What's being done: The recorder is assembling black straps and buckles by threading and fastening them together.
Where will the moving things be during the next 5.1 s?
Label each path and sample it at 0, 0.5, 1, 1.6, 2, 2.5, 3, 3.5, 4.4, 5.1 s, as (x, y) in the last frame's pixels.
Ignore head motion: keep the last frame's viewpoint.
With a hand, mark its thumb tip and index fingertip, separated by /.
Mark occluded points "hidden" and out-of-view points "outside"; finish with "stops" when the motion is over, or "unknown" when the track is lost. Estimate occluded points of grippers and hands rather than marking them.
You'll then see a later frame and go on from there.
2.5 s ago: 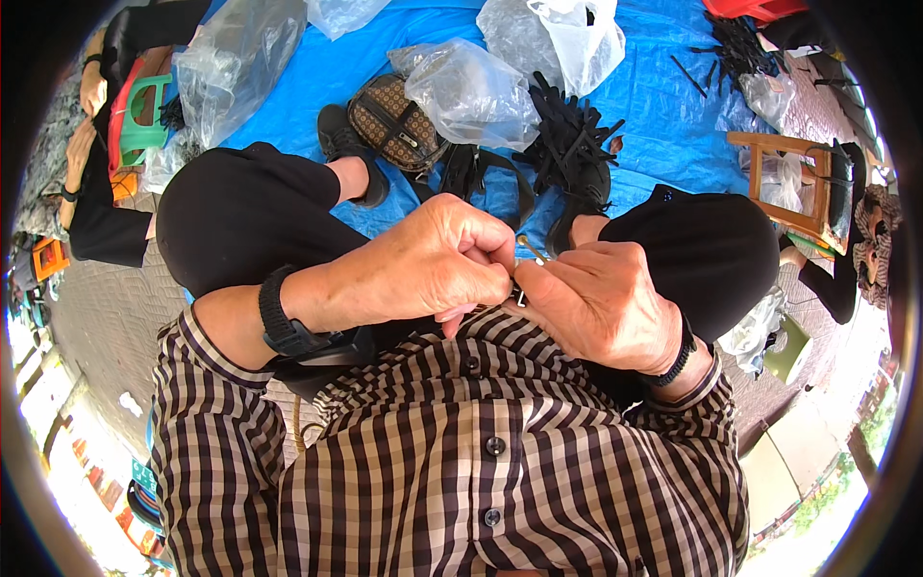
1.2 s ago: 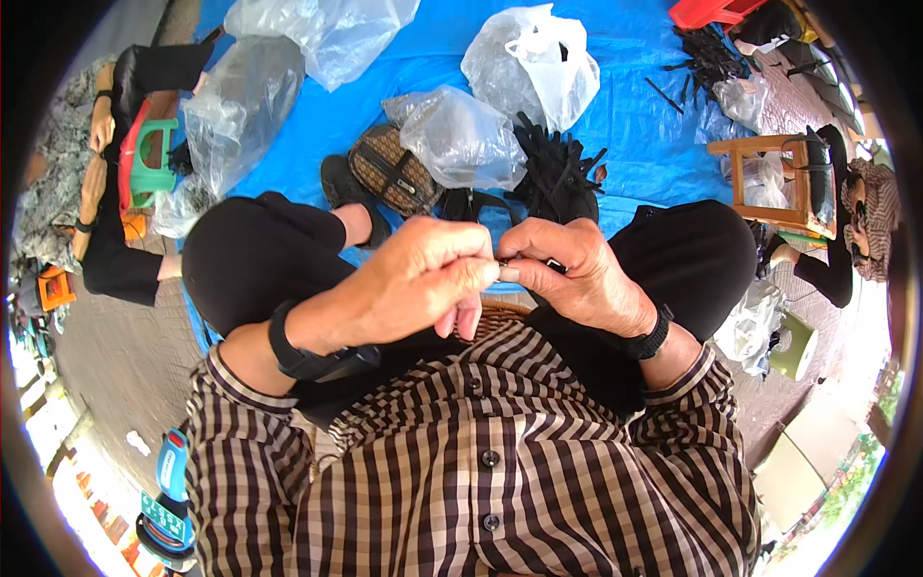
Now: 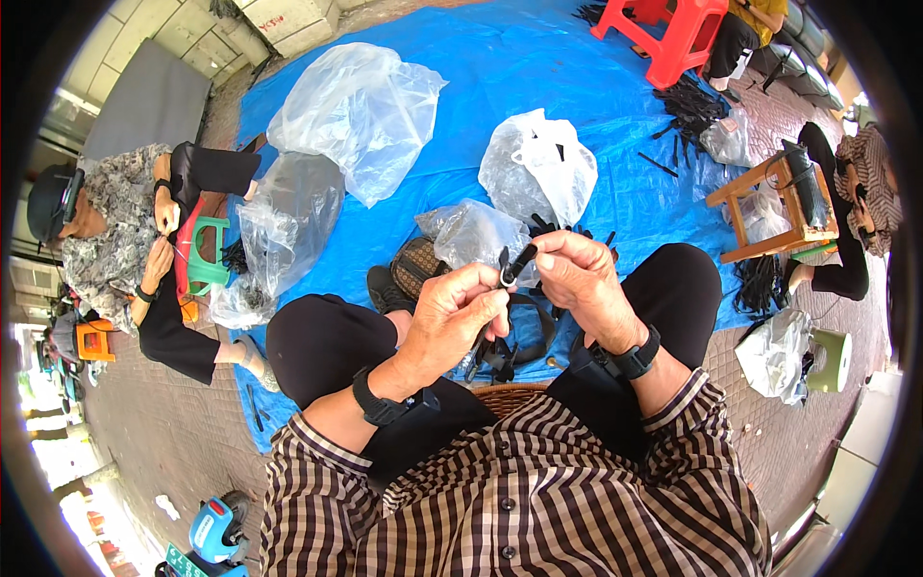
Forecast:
black strap: (516, 265) (507, 262) (503, 262) (495, 256) (494, 258) (500, 260) (501, 262) (506, 283) (518, 287) (538, 263)
small metal buckle: (508, 280) (505, 272) (503, 272) (497, 263) (497, 264) (503, 269) (506, 272) (514, 284) (520, 290) hidden
left hand: (506, 296)/(513, 295) (503, 287)/(507, 288) (502, 287)/(499, 289) (497, 279)/(493, 286) (499, 282)/(496, 286) (493, 283)/(490, 285) (498, 288)/(495, 292) (505, 300)/(504, 305) (511, 298)/(522, 301) (520, 286)/(520, 294)
right hand: (544, 258)/(530, 252) (527, 280)/(519, 267) (531, 265)/(534, 278) (522, 265)/(522, 275) (538, 247)/(525, 238) (524, 262)/(521, 275) (523, 261)/(521, 274) (525, 263)/(506, 270) (572, 233)/(556, 233) (530, 271)/(531, 273)

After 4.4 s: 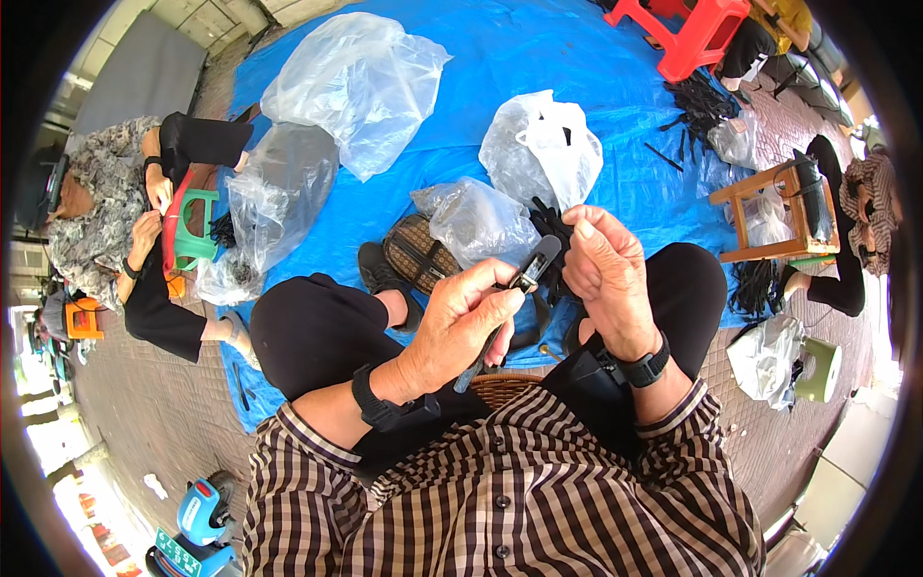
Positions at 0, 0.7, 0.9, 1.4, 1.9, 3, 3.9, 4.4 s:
black strap: (525, 278) (545, 253) (563, 251) hidden hidden hidden hidden hidden
left hand: (517, 290)/(527, 293) (525, 277)/(524, 285) (496, 250)/(503, 232) (473, 258)/(483, 243) (418, 237)/(444, 232) (326, 215)/(335, 214) (325, 207)/(350, 215) (320, 219)/(341, 222)
right hand: (586, 226)/(568, 224) (536, 261)/(537, 263) (582, 220)/(588, 233) (573, 215)/(573, 224) (513, 306)/(518, 306) (502, 294)/(508, 294) (500, 336)/(493, 332) (524, 351)/(520, 345)

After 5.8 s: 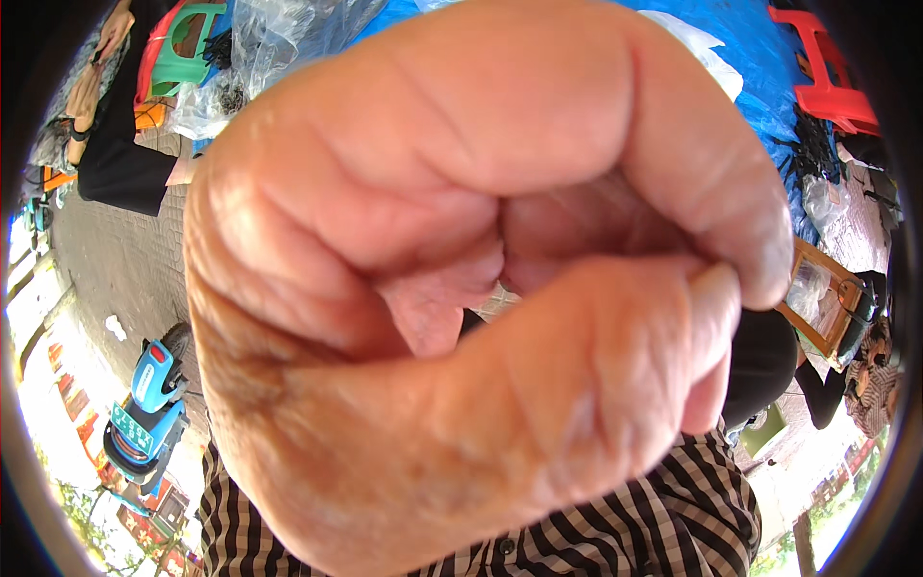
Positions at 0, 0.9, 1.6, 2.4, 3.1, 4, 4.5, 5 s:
bundle of black straps: hidden hidden hidden hidden hidden (529, 370) outside hidden
right hand: (523, 237)/(507, 220) (537, 237)/(538, 233) (559, 212)/(562, 207) (554, 223)/(556, 215) (543, 222)/(544, 212) (557, 214)/(554, 207) (650, 232)/(645, 239) (598, 220)/(600, 213)

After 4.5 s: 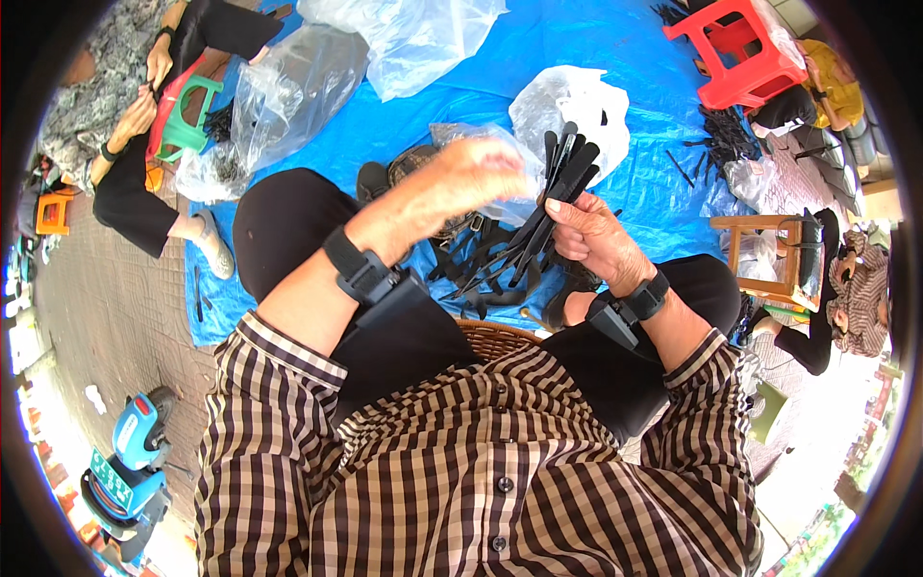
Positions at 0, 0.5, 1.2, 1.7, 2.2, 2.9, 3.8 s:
bundle of black straps: (554, 199) (514, 199) (498, 165) (506, 148) (504, 149) (490, 144) (481, 139)
left hand: (537, 182)/(528, 172) (550, 192)/(548, 195) (514, 115)/(530, 130) (520, 98)/(535, 115) (519, 107)/(528, 124) (501, 90)/(510, 107) (526, 138)/(518, 143)
right hand: (551, 203)/(550, 211) (510, 206)/(513, 204) (536, 205)/(520, 206) (506, 219)/(525, 230) (511, 221)/(523, 241) (506, 238)/(519, 252) (570, 187)/(570, 197)

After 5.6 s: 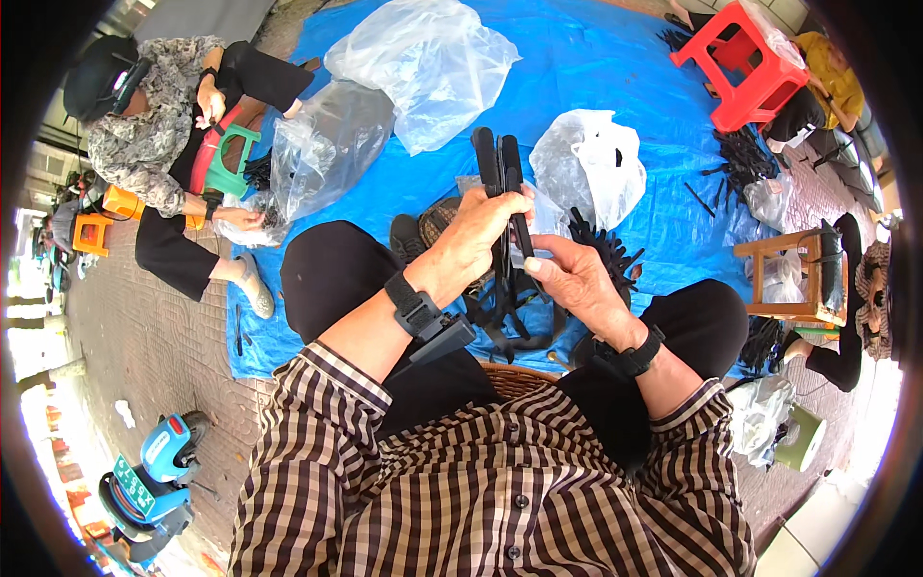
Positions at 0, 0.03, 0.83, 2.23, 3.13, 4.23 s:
bundle of black straps: (503, 199) (504, 200) (508, 206) (540, 207) (503, 189) (533, 208)
left hand: (529, 198)/(532, 199) (531, 200)/(533, 200) (539, 194)/(537, 198) (541, 242)/(538, 225) (538, 218)/(531, 216) (559, 243)/(553, 235)
right hand: (527, 263)/(519, 250) (523, 264)/(516, 249) (529, 257)/(522, 270) (602, 197)/(581, 202) (667, 182)/(649, 192) (608, 203)/(563, 217)

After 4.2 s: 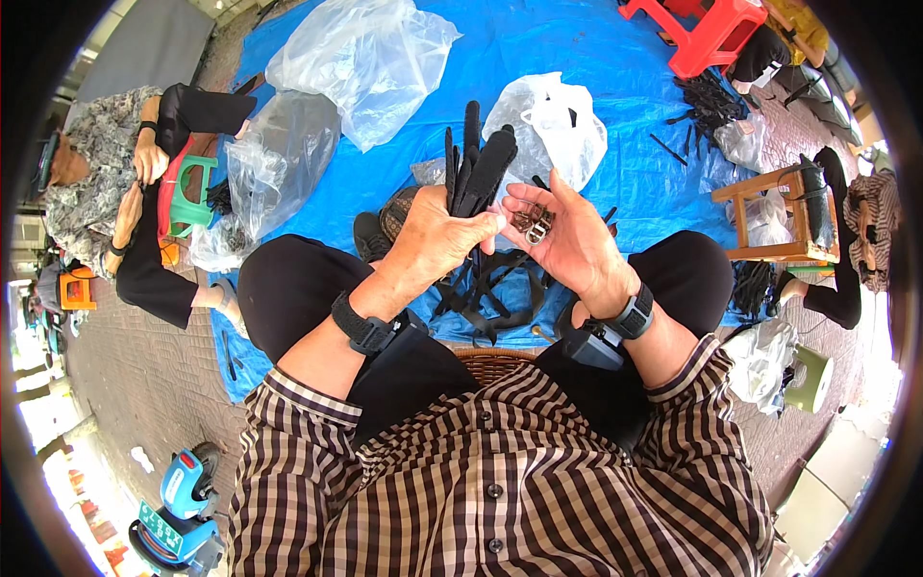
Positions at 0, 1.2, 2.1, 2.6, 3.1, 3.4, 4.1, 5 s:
bundle of black straps: (473, 188) (489, 199) (455, 185) (456, 183) (472, 196) (468, 201) (468, 200) (467, 191)
handful of metal buckles: (531, 224) (533, 230) (546, 223) (554, 217) hidden hidden hidden hidden
small metal buckle: hidden hidden (515, 206) (508, 210) (540, 179) (533, 182) (535, 207) (518, 230)
black strap with green marking: hidden hidden hidden hidden (498, 200) (508, 215) (505, 240) (508, 242)
left hand: (506, 219)/(501, 212) (520, 236)/(517, 226) (496, 211)/(496, 214) (494, 215)/(493, 210) (500, 240)/(497, 223) (502, 246)/(493, 233) (502, 250)/(493, 239) (507, 240)/(511, 241)
right hand: (558, 168)/(513, 190) (548, 178)/(520, 192) (528, 207)/(512, 195) (514, 222)/(509, 203) (552, 180)/(538, 170) (548, 187)/(537, 175) (547, 209)/(529, 195) (526, 235)/(526, 231)

